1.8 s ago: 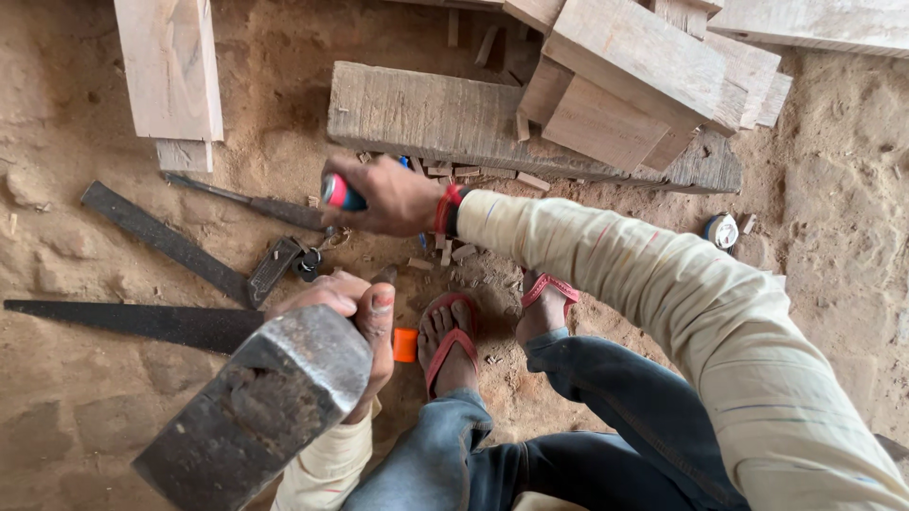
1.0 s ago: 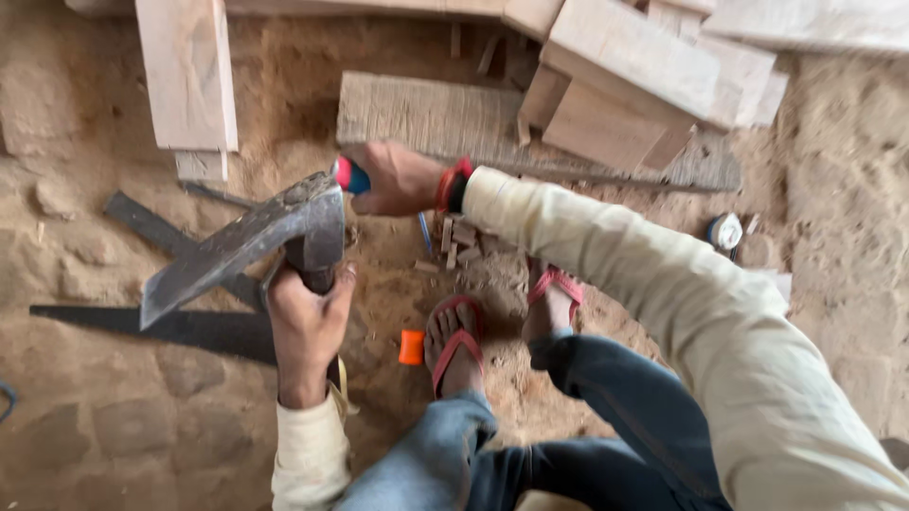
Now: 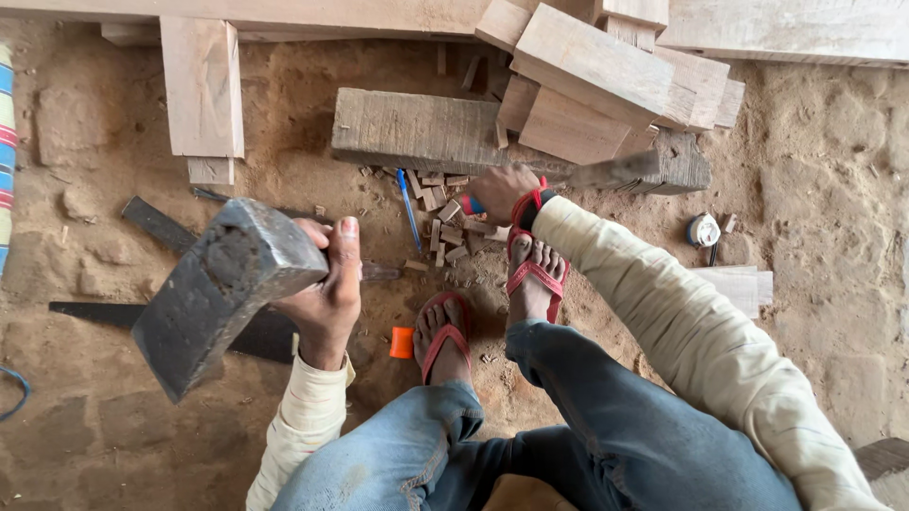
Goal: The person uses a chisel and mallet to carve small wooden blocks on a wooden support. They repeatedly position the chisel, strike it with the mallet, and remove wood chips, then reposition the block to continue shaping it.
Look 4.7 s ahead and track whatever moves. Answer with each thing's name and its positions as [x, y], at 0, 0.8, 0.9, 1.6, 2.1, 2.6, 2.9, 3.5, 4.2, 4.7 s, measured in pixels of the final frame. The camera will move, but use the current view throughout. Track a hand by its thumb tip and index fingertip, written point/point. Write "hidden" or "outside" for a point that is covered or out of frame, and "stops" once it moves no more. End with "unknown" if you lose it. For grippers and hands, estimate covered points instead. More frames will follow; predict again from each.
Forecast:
steel adze hammer with dark handle: [224, 291] [221, 285] [220, 288] [226, 285] [232, 271] [233, 271] [226, 279] [223, 277] [218, 276] [215, 289]
chisel with red and blue handle: [547, 189] [549, 195] [585, 195] [626, 276] [536, 184] [558, 147] [504, 191] [505, 203] [501, 188] [480, 151]
short wooden block with tenons: [497, 234] [497, 234] [497, 234] [529, 238] [480, 226] [529, 231] [545, 232] [544, 234] [565, 236] [586, 239]
right hand: [485, 220]/[479, 197] [500, 188]/[487, 173] [517, 192]/[517, 174] [585, 229]/[592, 236] [514, 203]/[517, 158] [492, 193]/[490, 191] [469, 229]/[471, 231] [465, 237]/[459, 232] [446, 216]/[443, 208] [438, 161]/[451, 149]

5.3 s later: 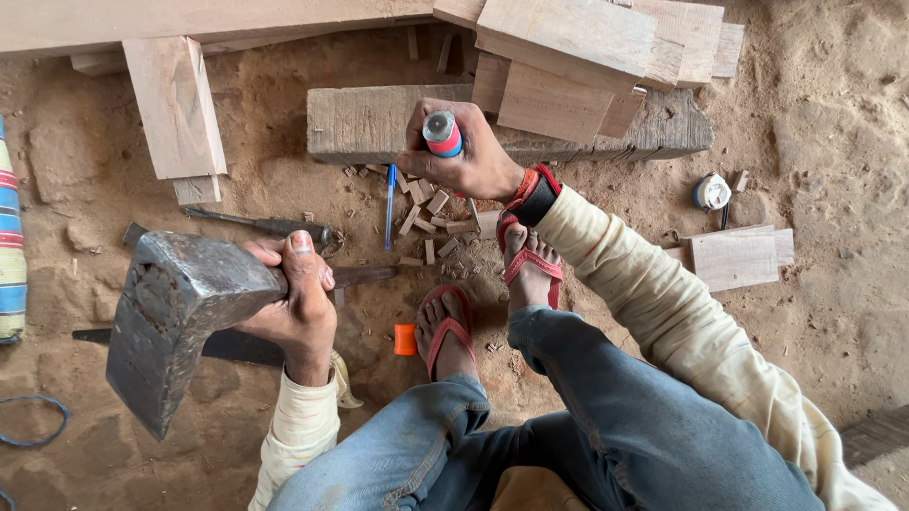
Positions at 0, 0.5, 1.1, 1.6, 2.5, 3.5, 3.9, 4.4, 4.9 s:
steel adze hammer with dark handle: [185, 315] [193, 321] [392, 259] [174, 331] [8, 267] [347, 246] [379, 229] [209, 300] [160, 339]
chisel with red and blue handle: [447, 145] [476, 186] [479, 201] [481, 211] [480, 210] [490, 212] [483, 215] [429, 144] [331, 161]
left hand: [301, 238]/[275, 252] [316, 250]/[294, 258] [419, 274]/[400, 252] [388, 265]/[381, 248] [393, 276]/[392, 250] [417, 255]/[413, 229] [416, 236]/[414, 214] [329, 226]/[325, 258] [263, 252]/[237, 271]
right hand: [405, 164]/[423, 150] [438, 212]/[448, 194] [470, 249]/[467, 183] [457, 236]/[449, 189] [461, 235]/[457, 219] [466, 232]/[451, 186] [455, 238]/[437, 178] [387, 161]/[403, 144] [308, 209]/[318, 166]

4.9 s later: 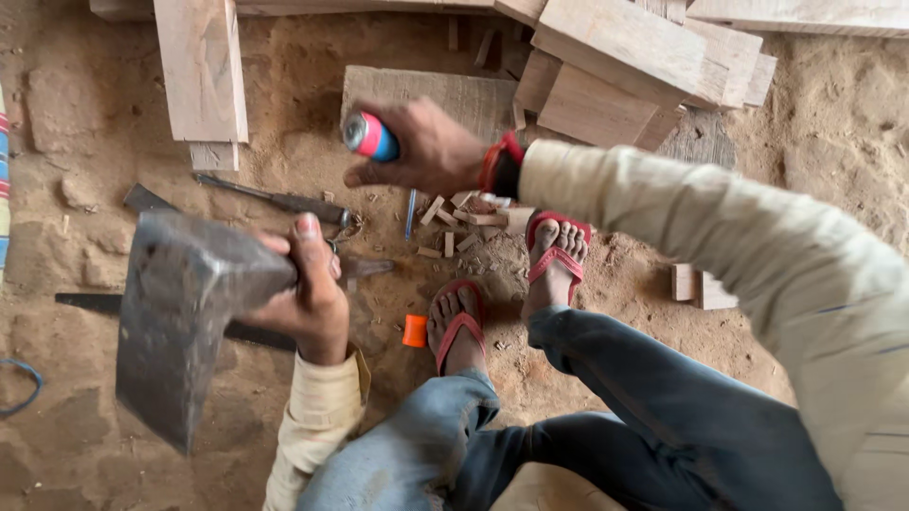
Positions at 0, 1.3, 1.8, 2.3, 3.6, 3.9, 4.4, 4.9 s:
steel adze hammer with dark handle: [192, 305] [255, 284] [208, 349] [212, 360] [200, 357] [209, 356] [198, 357] [198, 355]
chisel with red and blue handle: [376, 139] [359, 230] [592, 171] [588, 182] [580, 186] [578, 174] [569, 182] [561, 184]
short wooden block with tenons: [514, 220] hidden [519, 218] [522, 217] [509, 213] [532, 212] [504, 225] [504, 223]
left hand: [305, 225]/[276, 242] [334, 295]/[323, 303] [315, 258]/[281, 268] [315, 258]/[290, 281] [302, 255]/[277, 273] [306, 254]/[283, 274] [299, 257]/[276, 274] [300, 253]/[273, 273]
right hand: [349, 186]/[359, 143] [370, 254]/[354, 240] [519, 230]/[519, 190] [526, 189]/[525, 180] [525, 245]/[496, 193] [527, 232]/[501, 204] [516, 241]/[515, 215] [505, 231]/[509, 207]

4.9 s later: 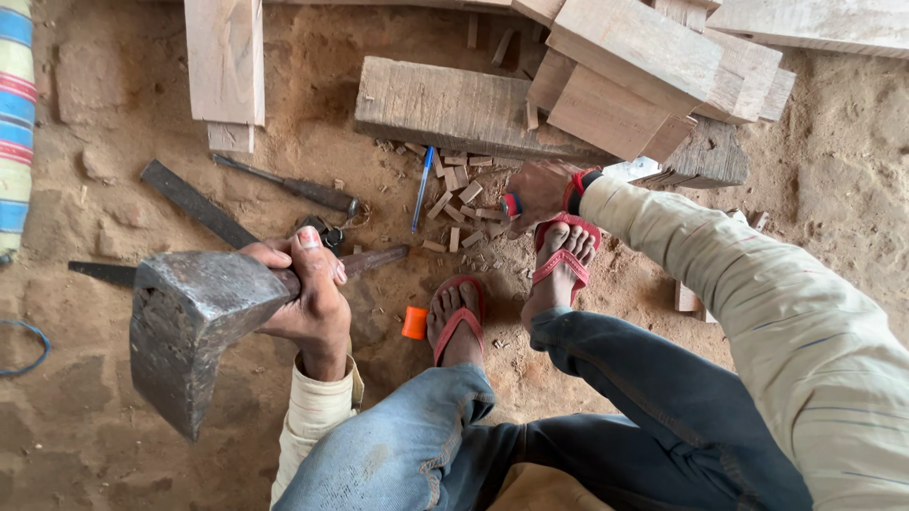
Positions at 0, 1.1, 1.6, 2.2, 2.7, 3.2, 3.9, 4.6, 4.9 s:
steel adze hammer with dark handle: [202, 326] [221, 327] [215, 332] [196, 330] [201, 325] [197, 325] [216, 320] outside [485, 156]
chisel with red and blue handle: [571, 189] [544, 117] [556, 125] [592, 161] [522, 127] [532, 123] [535, 182] [537, 182] [543, 189]
short wooden block with tenons: [511, 224] [533, 216] stops
left hand: [307, 235]/[280, 253] [335, 245]/[301, 259] [327, 246]/[297, 262] [314, 240]/[289, 260] [320, 241]/[293, 259] [317, 240]/[288, 259] [400, 262]/[375, 241] [434, 140]/[425, 154] [514, 195]/[498, 189]
right hand: [512, 232]/[517, 208] [504, 104]/[520, 106] [516, 114]/[540, 116] [565, 149]/[588, 131] [479, 126]/[503, 130] [485, 118]/[512, 124] [503, 192]/[515, 182] [513, 197]/[518, 186] [512, 195]/[517, 196]

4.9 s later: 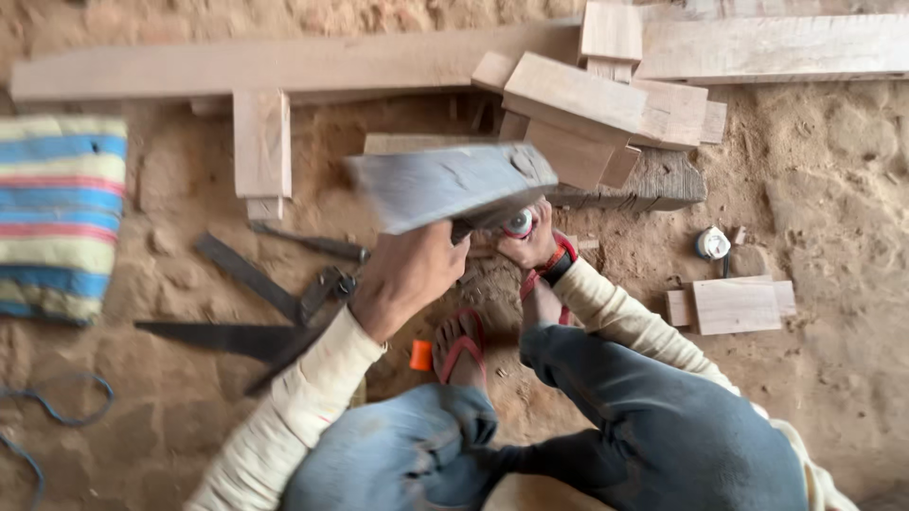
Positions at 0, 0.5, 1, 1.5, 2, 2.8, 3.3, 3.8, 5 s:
steel adze hammer with dark handle: [447, 192] [478, 211] [499, 193] [469, 190] [341, 257] [329, 227] [316, 237] [276, 244] [381, 221]
chisel with red and blue handle: [518, 223] [528, 223] [538, 223] [547, 223] [511, 205] [560, 202] [640, 200] [901, 206] [791, 319]
short wooden block with tenons: [547, 246] [547, 246] [547, 246] [547, 246] [547, 246] [539, 216] [536, 202] [818, 185] [646, 86]
left hand: [473, 219]/[461, 216] [464, 244]/[464, 234] [478, 238]/[482, 207] [458, 232]/[450, 234] [433, 242]/[437, 239] [416, 212]/[413, 206] [411, 215]/[406, 224] [378, 215]/[365, 234] [456, 231]/[459, 221]
right hand: [493, 231]/[497, 230] [506, 234]/[502, 200] [520, 235]/[512, 198] [527, 242]/[514, 207] [489, 205]/[487, 207] [518, 245]/[516, 238] [562, 209]/[569, 193] [836, 182]/[860, 158] [695, 326]/[690, 262]

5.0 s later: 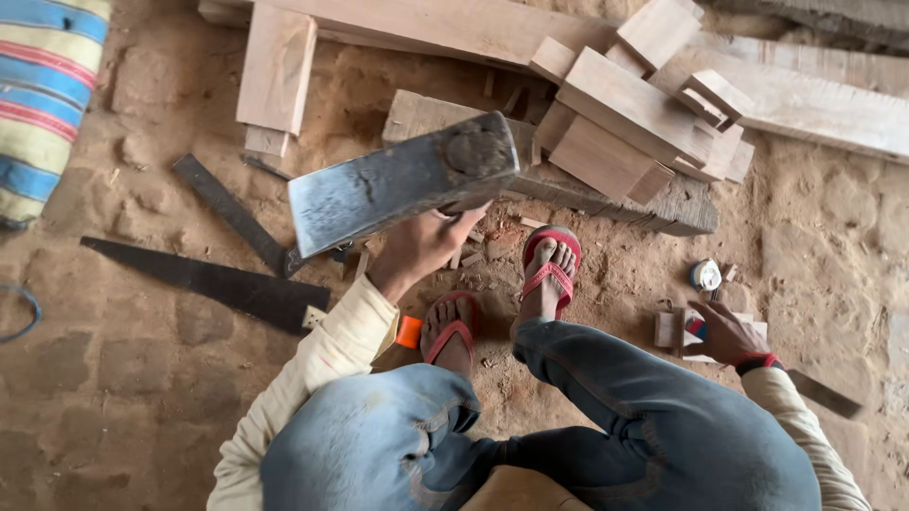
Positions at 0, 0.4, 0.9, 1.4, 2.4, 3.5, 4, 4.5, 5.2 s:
steel adze hammer with dark handle: [405, 182] [367, 207] [368, 174] [354, 184] [337, 192] [318, 223] [319, 219] stops
chisel with red and blue handle: [760, 358] [808, 373] [765, 367] [617, 247] [635, 290] [556, 170] [552, 174] [547, 174] [519, 175]
short wooden block with tenons: [706, 334] [713, 363] [706, 330] [549, 243] [544, 252] [581, 224] stops
left hand: [483, 210]/[485, 201] [466, 217]/[466, 207] [464, 189]/[461, 194] [451, 191]/[450, 193] [444, 191]/[437, 204] [438, 216]/[418, 219] [439, 216]/[419, 221] [437, 213]/[417, 220] [440, 207]/[423, 220]
right hand: [670, 349]/[678, 288] [709, 361]/[719, 330] [704, 339]/[722, 326] [553, 250]/[559, 231] [573, 288]/[579, 259] [529, 140]/[546, 147] [522, 148]/[539, 153] [512, 154]/[530, 159] [484, 180]/[503, 179]

